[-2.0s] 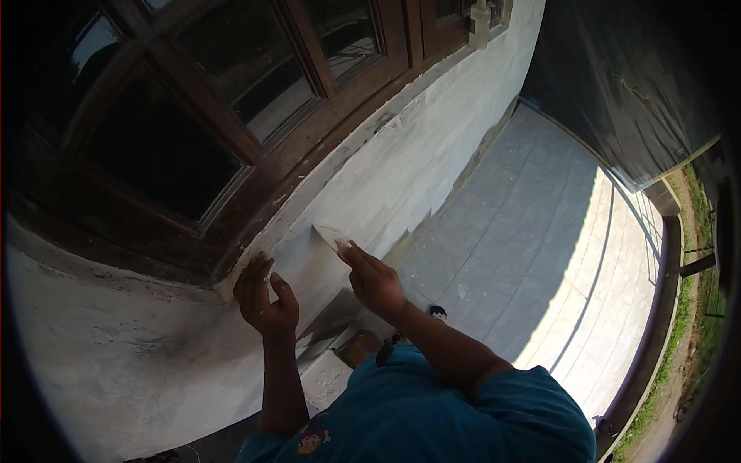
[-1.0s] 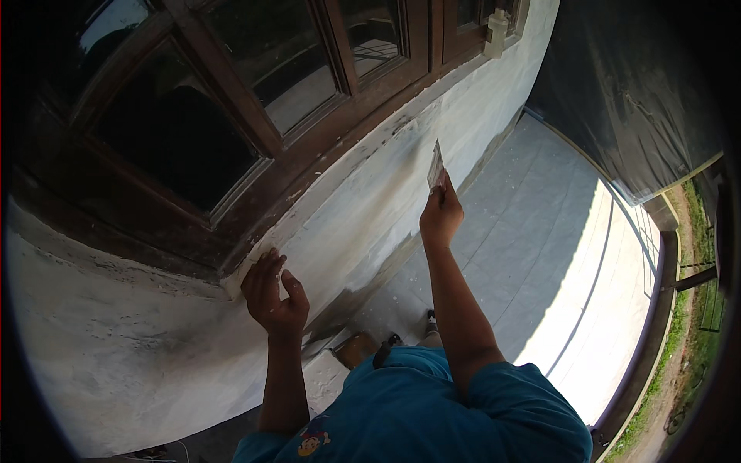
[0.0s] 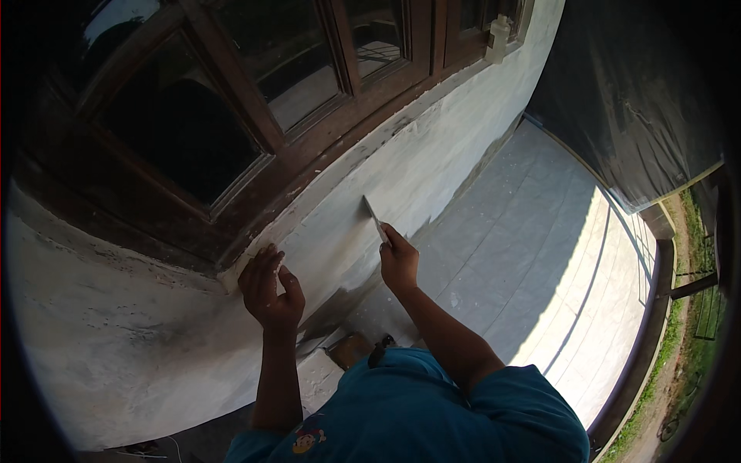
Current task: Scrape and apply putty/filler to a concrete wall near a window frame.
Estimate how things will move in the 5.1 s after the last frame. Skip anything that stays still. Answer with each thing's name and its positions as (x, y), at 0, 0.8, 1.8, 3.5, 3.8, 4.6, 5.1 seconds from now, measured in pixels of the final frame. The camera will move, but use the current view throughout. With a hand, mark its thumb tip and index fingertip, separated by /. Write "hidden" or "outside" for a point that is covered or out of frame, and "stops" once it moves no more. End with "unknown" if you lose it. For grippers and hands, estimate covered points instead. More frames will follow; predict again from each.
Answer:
red putty-smeared scraper: (375, 220) (342, 244) (366, 173) (358, 169) (345, 194) (337, 246) (367, 219)
left hand: (281, 268)/(281, 254) (277, 266)/(277, 251) (278, 244)/(281, 225) (279, 250)/(272, 236) (279, 249)/(273, 238) (267, 249)/(263, 235) (268, 251)/(265, 234)
right hand: (386, 247)/(384, 228) (363, 272)/(359, 245) (367, 209)/(373, 183) (373, 179)/(366, 173) (373, 194)/(369, 190) (350, 271)/(348, 252) (369, 248)/(370, 229)

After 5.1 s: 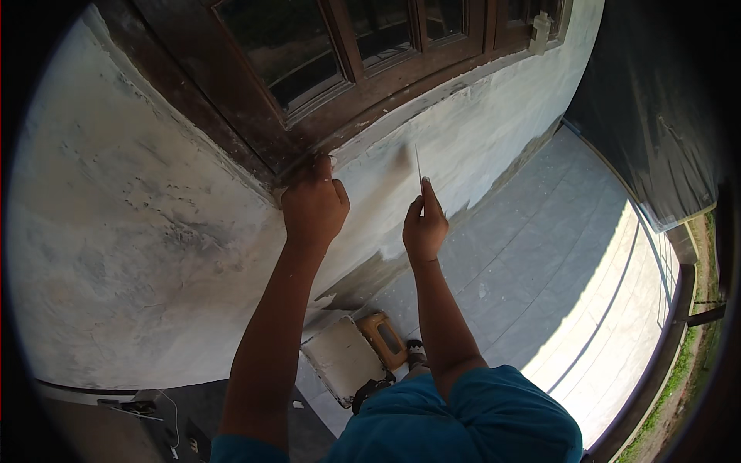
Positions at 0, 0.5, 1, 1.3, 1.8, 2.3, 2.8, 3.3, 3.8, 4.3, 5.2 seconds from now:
red putty-smeared scraper: (419, 170) (426, 176) (415, 183) (350, 219) (346, 189) (359, 162) (416, 167) (408, 159) (389, 171) (382, 190) (395, 363)
left hand: (325, 182)/(325, 166) (326, 180)/(325, 166) (325, 180)/(325, 167) (323, 180)/(323, 167) (326, 179)/(324, 160) (325, 178)/(326, 169) (325, 179)/(327, 166) (325, 179)/(327, 166) (326, 177)/(329, 166) (326, 174)/(329, 164) (330, 384)/(328, 375)
right hand: (418, 198)/(421, 180) (424, 199)/(429, 183) (415, 208)/(417, 191) (358, 235)/(354, 216) (379, 208)/(368, 189) (389, 168)/(384, 165) (409, 192)/(413, 174) (397, 196)/(401, 182) (380, 204)/(381, 191) (370, 218)/(376, 203) (409, 357)/(407, 355)

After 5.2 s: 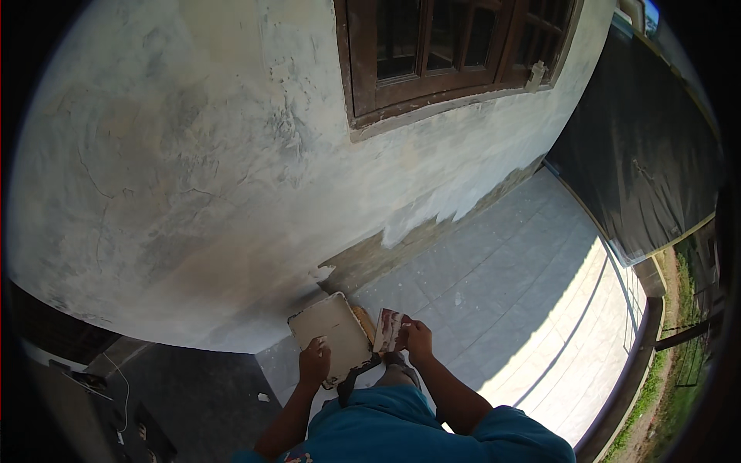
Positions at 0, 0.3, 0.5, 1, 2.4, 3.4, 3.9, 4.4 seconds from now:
red putty-smeared scraper: (390, 331) (367, 357) (356, 364) (361, 362) (327, 359) (342, 358) (324, 363) (341, 357)
left hand: (326, 346)/(324, 338) (306, 371)/(307, 369) (308, 379)/(307, 383) (310, 386)/(309, 387) (309, 371)/(318, 374) stops
right hand: (404, 325)/(402, 325) (379, 351)/(378, 350) (370, 360)/(370, 358) (369, 360)/(368, 358) (332, 353)/(337, 353) (348, 350)/(351, 351) (330, 354)/(335, 356) (345, 347)/(349, 350)

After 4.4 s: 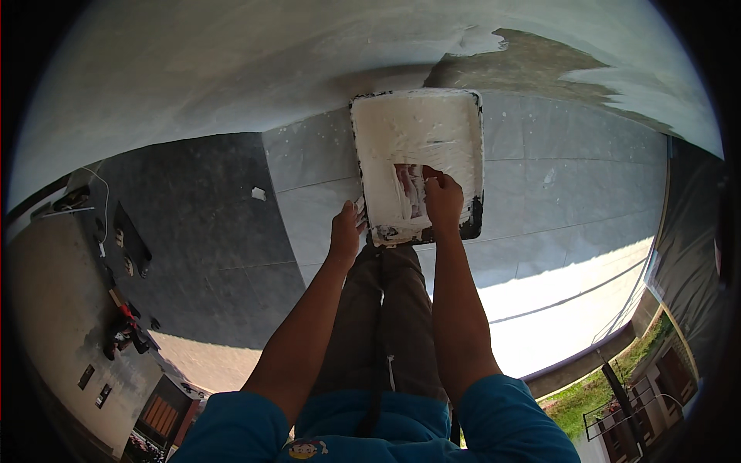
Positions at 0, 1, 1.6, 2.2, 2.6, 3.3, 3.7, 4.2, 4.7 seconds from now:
red putty-smeared scraper: (411, 190) (384, 191) (398, 189) (425, 190) (427, 195) (431, 199) (430, 195) (436, 194) (459, 217)
left hand: (347, 200)/(357, 201) (349, 200)/(356, 202) (346, 199)/(356, 202) (343, 201)/(356, 202) (343, 199)/(357, 202) (343, 200)/(354, 204) (344, 201)/(355, 203) (345, 199)/(354, 200) (320, 191)/(336, 188)
right hand: (427, 180)/(427, 183) (399, 184)/(402, 186) (414, 183)/(406, 182) (441, 197)/(438, 188) (433, 201)/(435, 196) (438, 206)/(441, 204) (441, 207)/(441, 203) (446, 210)/(446, 197) (473, 231)/(474, 224)

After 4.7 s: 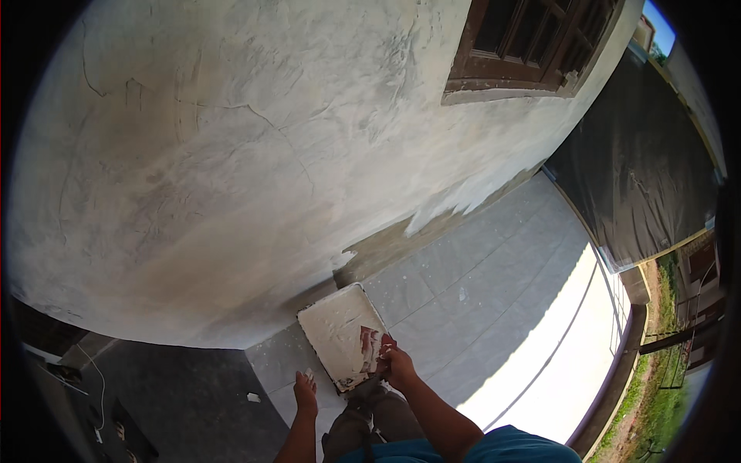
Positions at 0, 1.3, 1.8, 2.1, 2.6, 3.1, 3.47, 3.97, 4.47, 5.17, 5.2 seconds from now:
red putty-smeared scraper: (373, 350) (538, 272) (536, 225) (533, 168) (527, 121) (502, 117) (522, 108) (519, 110) (520, 107) (482, 140) (487, 143)
left hand: (295, 370)/(306, 370) (487, 260)/(490, 263) (498, 195)/(499, 205) (490, 150)/(484, 164) (517, 128)/(501, 119) (511, 114)/(500, 95) (511, 113)/(502, 96) (513, 114)/(504, 98) (511, 114)/(503, 97) stops
right hand: (384, 353)/(384, 349) (544, 279)/(543, 276) (546, 232)/(538, 225) (544, 176)/(538, 172) (531, 133)/(531, 126) (500, 136)/(507, 121) (511, 122)/(521, 113) (508, 122)/(515, 113) (512, 123)/(520, 112) (489, 156)/(493, 140) (495, 159)/(497, 144)

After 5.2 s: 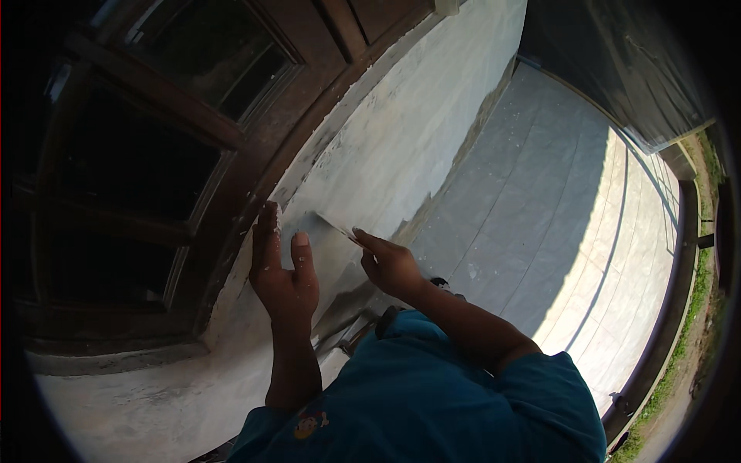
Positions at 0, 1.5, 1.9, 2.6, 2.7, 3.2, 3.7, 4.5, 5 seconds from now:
red putty-smeared scraper: (340, 229) (380, 84) (345, 177) (378, 165) (404, 125) (365, 177) (364, 199) (346, 115) (346, 213)
left hand: (295, 236)/(273, 207) (306, 240)/(277, 214) (297, 252)/(270, 229) (288, 255)/(263, 227) (287, 257)/(263, 228) (283, 268)/(259, 236) (281, 262)/(259, 234) (278, 268)/(258, 247) (269, 282)/(249, 262)
right hand: (364, 241)/(358, 215) (410, 102)/(400, 94) (381, 189)/(366, 172) (397, 193)/(390, 169) (412, 163)/(408, 136) (381, 209)/(375, 180) (375, 226)/(371, 199) (373, 133)/(367, 125) (375, 222)/(360, 206)

